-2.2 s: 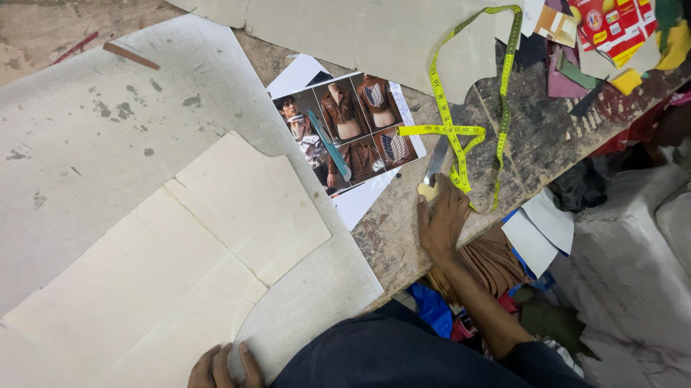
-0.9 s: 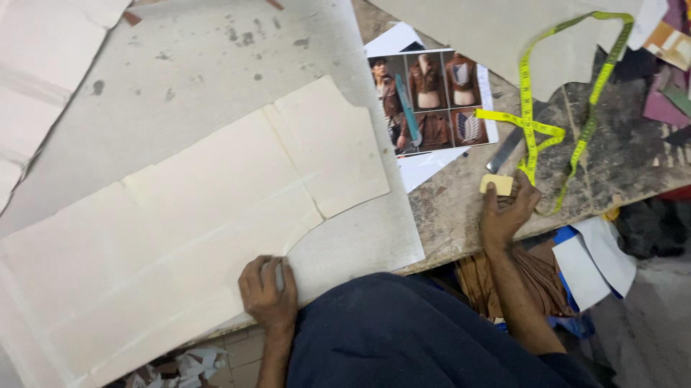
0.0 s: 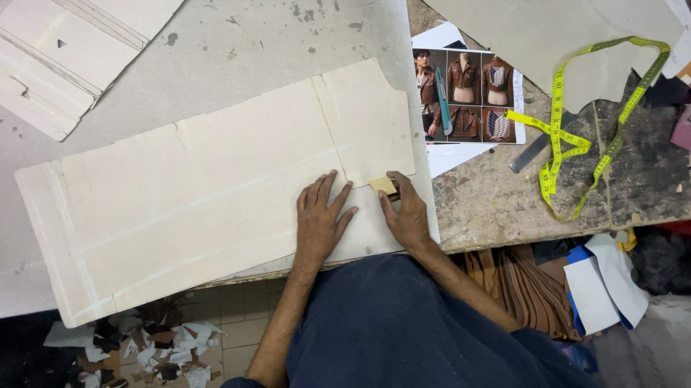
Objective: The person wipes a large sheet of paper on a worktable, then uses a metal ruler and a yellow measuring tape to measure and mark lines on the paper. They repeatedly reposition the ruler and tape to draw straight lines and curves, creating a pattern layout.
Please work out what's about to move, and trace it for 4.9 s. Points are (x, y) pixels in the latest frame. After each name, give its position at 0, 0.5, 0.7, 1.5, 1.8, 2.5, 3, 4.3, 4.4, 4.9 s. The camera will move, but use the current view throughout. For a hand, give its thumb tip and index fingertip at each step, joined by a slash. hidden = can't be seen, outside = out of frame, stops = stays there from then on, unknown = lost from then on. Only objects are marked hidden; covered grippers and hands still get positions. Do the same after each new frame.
yellow tailor's chalk: (382, 185) (447, 191) (453, 194) (453, 194) (453, 194) (453, 194) (445, 190) (382, 191) (377, 188) (372, 185)
metal ruler: (537, 145) (537, 145) (537, 145) (493, 201) (365, 164) (347, 148) (345, 149) stops
left hand: (357, 211)/(349, 184) (366, 214)/(362, 188) (366, 214)/(361, 189) (380, 224)/(370, 192) (352, 174)/(338, 151) (355, 179)/(335, 111) (355, 183)/(343, 115) (352, 180)/(334, 109) stops
right hand: (381, 194)/(393, 172) (452, 195)/(462, 181) (509, 178)/(528, 172) (476, 253)/(480, 239) (384, 222)/(383, 189) (367, 210)/(366, 183) (455, 199)/(449, 181) (380, 197)/(389, 176) (375, 193)/(385, 173) (366, 189)/(373, 170)

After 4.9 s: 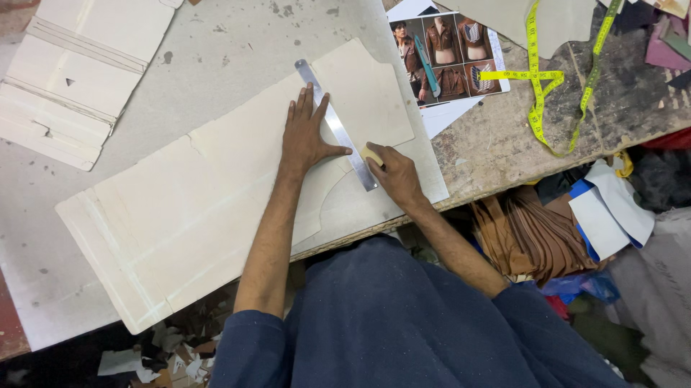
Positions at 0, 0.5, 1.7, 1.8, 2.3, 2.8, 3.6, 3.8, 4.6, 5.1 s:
yellow tailor's chalk: (371, 157) (371, 156) (385, 138) (384, 138) (383, 141) (364, 148) (314, 58) (318, 60) (418, 162) (423, 166)
metal ruler: (336, 125) (336, 126) (335, 125) (334, 125) (336, 127) (334, 125) (334, 128) (335, 127) (328, 144) (306, 168)
left hand: (351, 157)/(325, 92) (352, 158)/(324, 95) (350, 157)/(321, 94) (350, 158)/(317, 94) (352, 159)/(314, 94) (353, 158)/(313, 94) (351, 159)/(314, 96) (350, 159)/(315, 97) (342, 171)/(321, 120) (321, 192)/(290, 160)
right hand: (367, 161)/(370, 142) (368, 164)/(369, 142) (382, 145)/(388, 125) (383, 145)/(388, 126) (382, 148)/(388, 128) (361, 157)/(362, 134) (309, 59)/(310, 46) (314, 67)/(317, 53) (420, 167)/(427, 146) (441, 162)/(440, 148)

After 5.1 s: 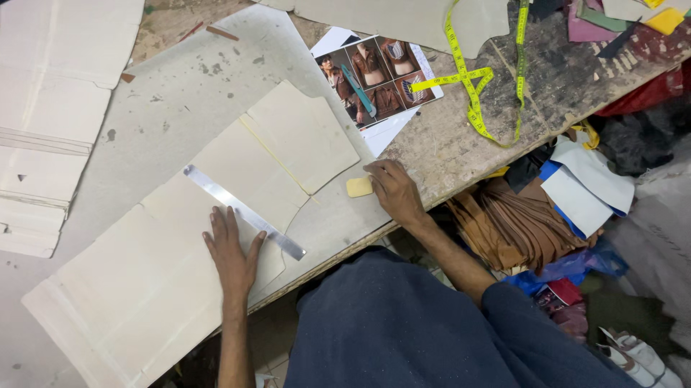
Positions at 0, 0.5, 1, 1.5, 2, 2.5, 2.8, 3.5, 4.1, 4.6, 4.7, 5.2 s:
metal ruler: (244, 212) (234, 201) (222, 188) (220, 189) (227, 183) (235, 190) (245, 193) (303, 159) (299, 167) stops
yellow measuring tape: (469, 79) (469, 79) (469, 79) (469, 79) (469, 79) (484, 74) (491, 88) (490, 79) (470, 88) (476, 79) (404, 138) (415, 172)
left hand: (264, 232)/(227, 208) (262, 206)/(226, 189) (252, 190)/(216, 178) (249, 194)/(214, 179) (246, 206)/(229, 180) (249, 207)/(231, 199) (250, 209)/(238, 200) (317, 168)/(298, 154) (372, 230)/(370, 216) (367, 230)/(340, 199) (369, 242)/(350, 193) (320, 215)/(332, 218)
right hand: (373, 180)/(367, 167) (379, 181)/(380, 161) (382, 179)/(381, 162) (385, 176)/(384, 164) (443, 98)/(433, 84) (497, 100)/(516, 83) (534, 122)/(545, 116) (455, 89)/(449, 79) (462, 75)/(476, 66) (368, 186)/(352, 188) (369, 237)/(366, 232) (432, 111)/(425, 87)

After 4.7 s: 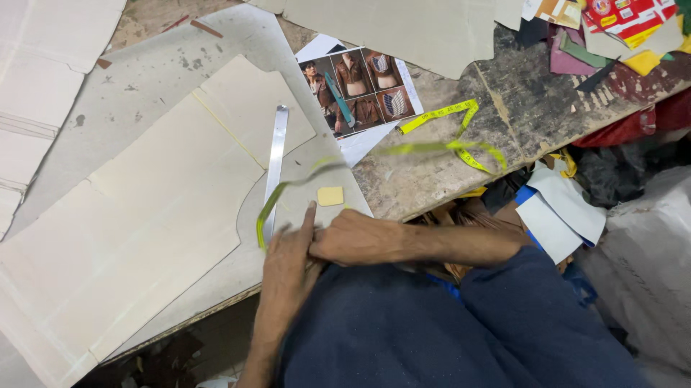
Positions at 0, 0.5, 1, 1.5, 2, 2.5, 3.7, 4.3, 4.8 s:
yellow measuring tape: (373, 153) (389, 183) (375, 162) (352, 156) (381, 164) (380, 193) hidden (372, 227) (403, 72)
printed jacket photo sheet: (357, 89) (357, 89) (357, 89) (360, 92) (361, 106) (379, 128) (364, 114) (366, 105) (371, 105)
wide grey cardboard pattern piece: (383, 24) (383, 24) (376, 1) outside stops
left hand: (325, 255)/(307, 204) (276, 224)/(289, 228) (286, 230)/(295, 228) (281, 197)/(285, 188) (282, 205)/(283, 198) (279, 224)/(282, 217) unknown
right hand: (328, 250)/(326, 245) (405, 128)/(399, 104) (432, 40)/(430, 29) (413, 64)/(415, 55) (410, 80)/(421, 62) (421, 107)/(438, 91) (315, 112)/(302, 92) (320, 92)/(305, 73) (266, 177)/(261, 173)

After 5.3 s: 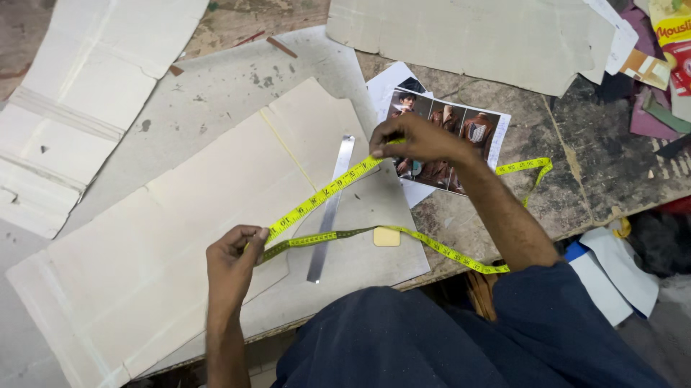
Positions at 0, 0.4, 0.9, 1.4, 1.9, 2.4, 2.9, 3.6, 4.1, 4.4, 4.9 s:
yellow measuring tape: (345, 234) (331, 237) (311, 227) (312, 216) (314, 215) (317, 215) (286, 214) (292, 212) (291, 214) (284, 212) (283, 208)
left hand: (265, 232)/(269, 236) (230, 207)/(230, 211) (175, 187)/(166, 188) (161, 187)/(152, 189) (160, 186)/(152, 189) (155, 187)/(148, 189) (142, 187)/(133, 188) (146, 188)/(136, 187) (139, 190)/(121, 175) (131, 191)/(111, 172) (133, 193)/(131, 181)
right hand: (376, 159)/(373, 157) (357, 117)/(352, 111) (314, 93)/(318, 84) (312, 107)/(309, 96) (312, 115)/(310, 94) (310, 117)/(309, 94) (316, 110)/(312, 87) (320, 106)/(313, 85) (321, 105)/(313, 85) (317, 103)/(310, 84) (314, 98)/(302, 78)

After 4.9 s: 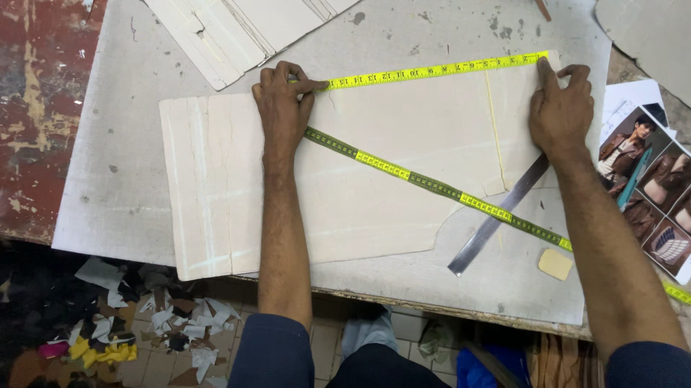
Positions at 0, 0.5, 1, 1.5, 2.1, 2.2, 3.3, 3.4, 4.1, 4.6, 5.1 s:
metal ruler: (504, 211) (508, 206) (500, 210) (403, 297) (347, 170) (348, 169) (348, 164) (349, 163) (350, 172) (334, 163) (333, 169)
yellow measuring tape: (443, 190) (466, 202) (467, 202) (447, 197) (452, 201) (453, 200) stops
left hand: (314, 98)/(323, 86) (318, 98)/(325, 88) (316, 100)/(325, 89) (322, 99)/(322, 72) (322, 98)/(321, 74) (322, 98)/(328, 85) (348, 170)/(331, 89) (346, 178)/(331, 91) (345, 181)/(328, 91) (332, 175)/(313, 89) (330, 171)/(318, 87)
right hand: (540, 94)/(545, 66) (467, 263)/(495, 259) (470, 273)/(493, 272) (392, 367)/(391, 356) (360, 236)/(364, 213) (359, 235)/(364, 213) (362, 228)/(367, 209) (365, 228)/(366, 208) (359, 257)/(368, 241) (345, 255)/(351, 242) (351, 269)/(345, 252)

